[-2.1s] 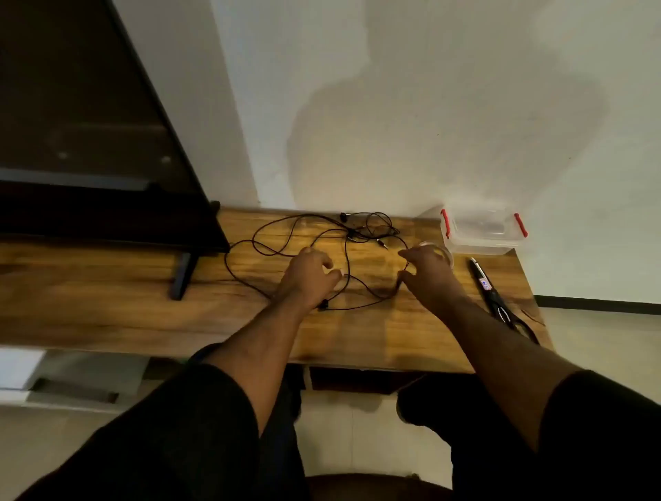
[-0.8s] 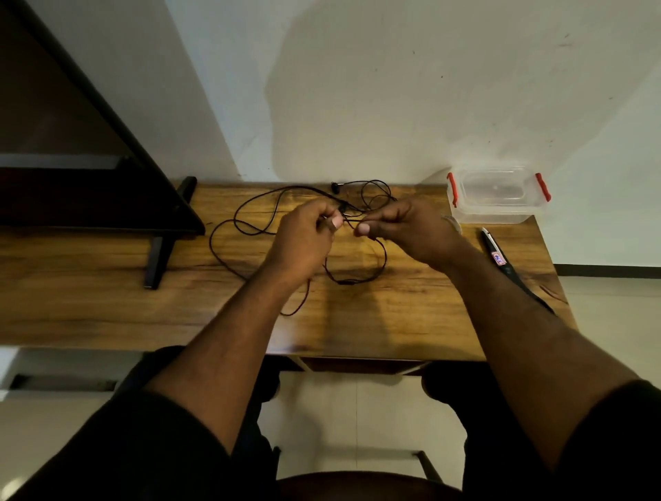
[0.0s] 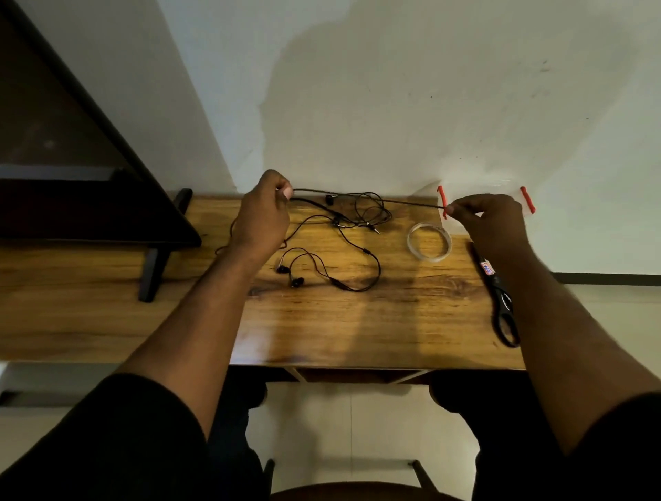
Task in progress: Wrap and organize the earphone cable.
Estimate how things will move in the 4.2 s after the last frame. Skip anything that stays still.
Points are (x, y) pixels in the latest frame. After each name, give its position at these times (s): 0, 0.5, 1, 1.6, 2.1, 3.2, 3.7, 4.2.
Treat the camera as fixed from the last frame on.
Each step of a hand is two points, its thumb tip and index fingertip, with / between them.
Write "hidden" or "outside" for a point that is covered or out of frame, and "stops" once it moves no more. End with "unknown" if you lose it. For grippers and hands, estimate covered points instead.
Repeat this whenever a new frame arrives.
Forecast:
black wired earphones: (339, 240) (355, 249) (346, 232) (353, 252) (353, 242) (341, 236) (361, 195) (361, 189)
left hand: (281, 191)/(291, 193) (358, 223)/(360, 230) (306, 201)/(308, 206) (342, 216)/(342, 220) (328, 208)/(328, 204) (355, 224)/(356, 227) (307, 195)/(306, 195) (306, 189)/(309, 194)
right hand: (449, 205)/(448, 207) (355, 234)/(347, 206) (425, 205)/(425, 194) (349, 234)/(343, 184) (389, 212)/(386, 202) (351, 234)/(344, 211) (424, 194)/(428, 181) (425, 196)/(431, 166)

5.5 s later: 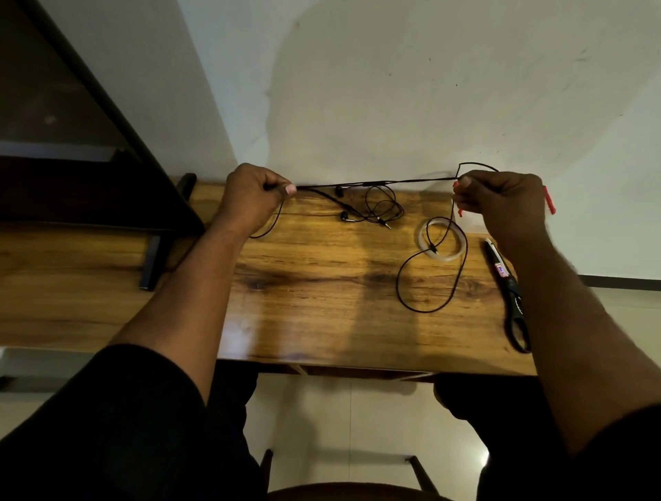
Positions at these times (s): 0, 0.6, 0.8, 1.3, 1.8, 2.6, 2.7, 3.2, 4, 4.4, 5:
black wired earphones: (380, 184) (379, 218) (370, 204) (364, 195) (384, 214) (386, 207) (384, 215) (367, 200) (313, 214) (341, 182) (303, 220)
left hand: (294, 185)/(291, 183) (376, 209)/(379, 211) (341, 190)/(341, 190) (279, 187)/(278, 189) (380, 210)/(385, 212) (364, 197)/(364, 173) (382, 208)/(389, 200) (351, 188)/(353, 190) (394, 204)/(396, 211) (331, 170)/(326, 176) (383, 199)/(389, 191)
right hand: (465, 179)/(461, 174) (378, 210)/(373, 203) (399, 207)/(396, 198) (442, 198)/(442, 191) (382, 210)/(381, 202) (401, 210)/(397, 201) (392, 215)/(387, 205) (391, 209)/(387, 203) (387, 205)/(385, 198) (409, 198)/(405, 189) (386, 205)/(382, 196)

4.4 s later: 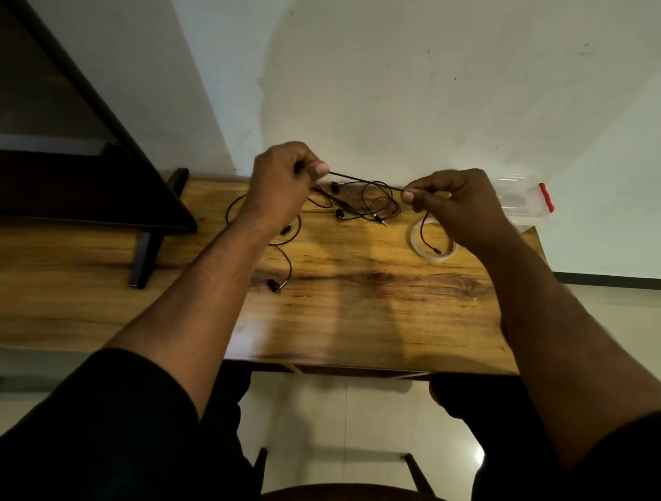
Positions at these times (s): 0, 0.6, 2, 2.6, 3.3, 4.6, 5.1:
black wired earphones: (336, 178) (297, 216) (306, 224) (380, 226) (367, 215) (364, 228) (374, 220)
left hand: (326, 165)/(321, 171) (378, 195)/(385, 187) (365, 216)/(364, 220) (386, 209)/(387, 207) (364, 222)/(364, 226) (350, 231)/(348, 232) (363, 207)/(375, 207)
right hand: (406, 194)/(402, 185) (382, 201)/(377, 192) (388, 216)/(383, 198) (385, 215)/(371, 209) (372, 218)/(365, 203) (374, 234)/(369, 236) (378, 210)/(360, 199)

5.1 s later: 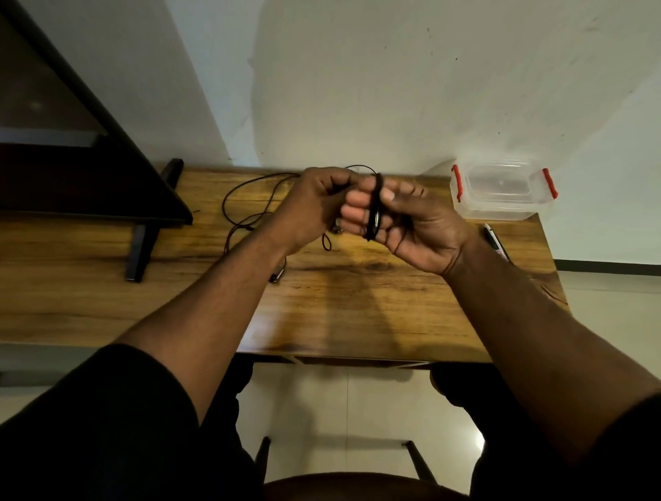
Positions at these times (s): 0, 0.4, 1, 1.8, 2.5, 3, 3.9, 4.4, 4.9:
black wired earphones: (373, 209) (407, 183) (366, 228) (363, 217) (409, 162) (358, 207) (380, 212) (412, 164) (369, 217)
left hand: (361, 196)/(373, 196) (384, 213)/(390, 226) (364, 192)/(369, 193) (349, 212)/(350, 220) (380, 196)/(390, 212) (364, 218)/(364, 230) (373, 192)/(385, 185) (387, 216)/(400, 227) (357, 225)/(359, 230)
right hand: (376, 198)/(358, 187) (414, 161)/(408, 147) (366, 222)/(346, 217) (373, 222)/(372, 231) (424, 141)/(406, 120) (364, 209)/(368, 225) (383, 196)/(357, 189) (421, 145)/(407, 131) (369, 220)/(369, 229)

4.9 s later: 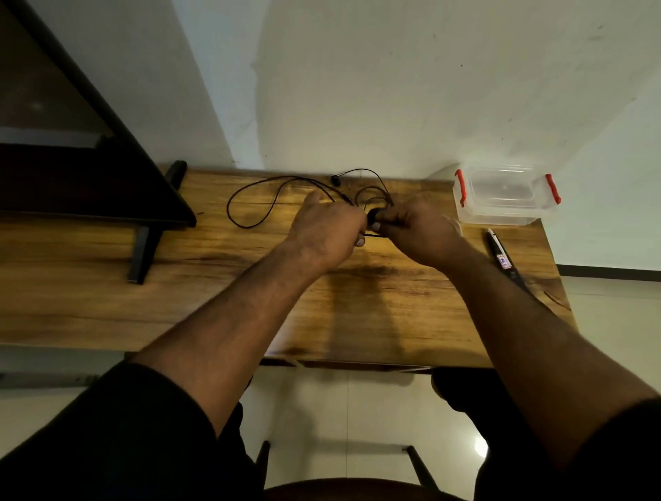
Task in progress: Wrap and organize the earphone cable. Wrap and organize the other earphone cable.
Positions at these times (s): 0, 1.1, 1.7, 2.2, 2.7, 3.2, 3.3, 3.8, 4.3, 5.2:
black wired earphones: (374, 220) (371, 219) (375, 221) (379, 219) (375, 207) (365, 214) (366, 215) (369, 214) (360, 220) (368, 277)
left hand: (362, 228)/(364, 233) (369, 194)/(376, 178) (366, 227)/(385, 213) (383, 206)/(391, 202) (364, 208)/(365, 201) (348, 206)/(364, 193) (350, 208)/(362, 196) (354, 212)/(359, 209) (352, 207)/(347, 218) (361, 265)/(359, 258)
right hand: (375, 223)/(375, 232) (379, 197)/(375, 211) (377, 204)/(371, 219) (382, 200)/(375, 213) (373, 195)/(364, 202) (381, 209)/(368, 199) (384, 211)/(368, 200) (387, 203)/(371, 186) (376, 216)/(361, 203) (370, 273)/(375, 262)

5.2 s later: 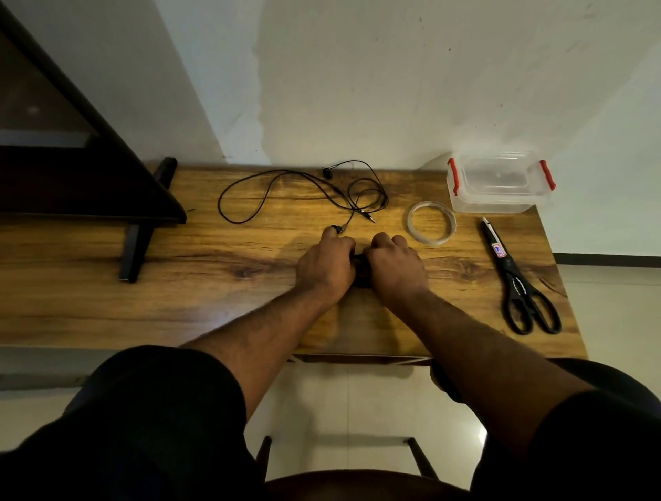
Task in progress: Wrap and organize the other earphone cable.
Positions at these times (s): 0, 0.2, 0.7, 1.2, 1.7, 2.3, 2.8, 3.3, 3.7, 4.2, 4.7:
black wired earphones: (324, 190) (324, 190) (324, 190) (330, 190) (341, 204) (340, 199) (340, 203) (345, 203) (345, 199) (335, 221) (346, 211)
left hand: (354, 258)/(352, 251) (357, 256)/(350, 258) (332, 219)/(338, 209) (358, 202)/(361, 186) (342, 195)/(347, 206) (297, 180)/(299, 187) (310, 176)/(310, 186) (339, 193)/(340, 198) (274, 161)/(276, 160) (334, 188)/(335, 190) (316, 184)/(317, 181)
right hand: (363, 265)/(368, 254) (363, 265)/(365, 257) (378, 224)/(380, 224) (364, 188)/(363, 195) (359, 204)/(351, 158) (451, 171)/(449, 157) (416, 207)/(423, 130) (356, 200)/(347, 179) (438, 162)/(437, 146) (335, 210)/(320, 158) (366, 187)/(362, 163)

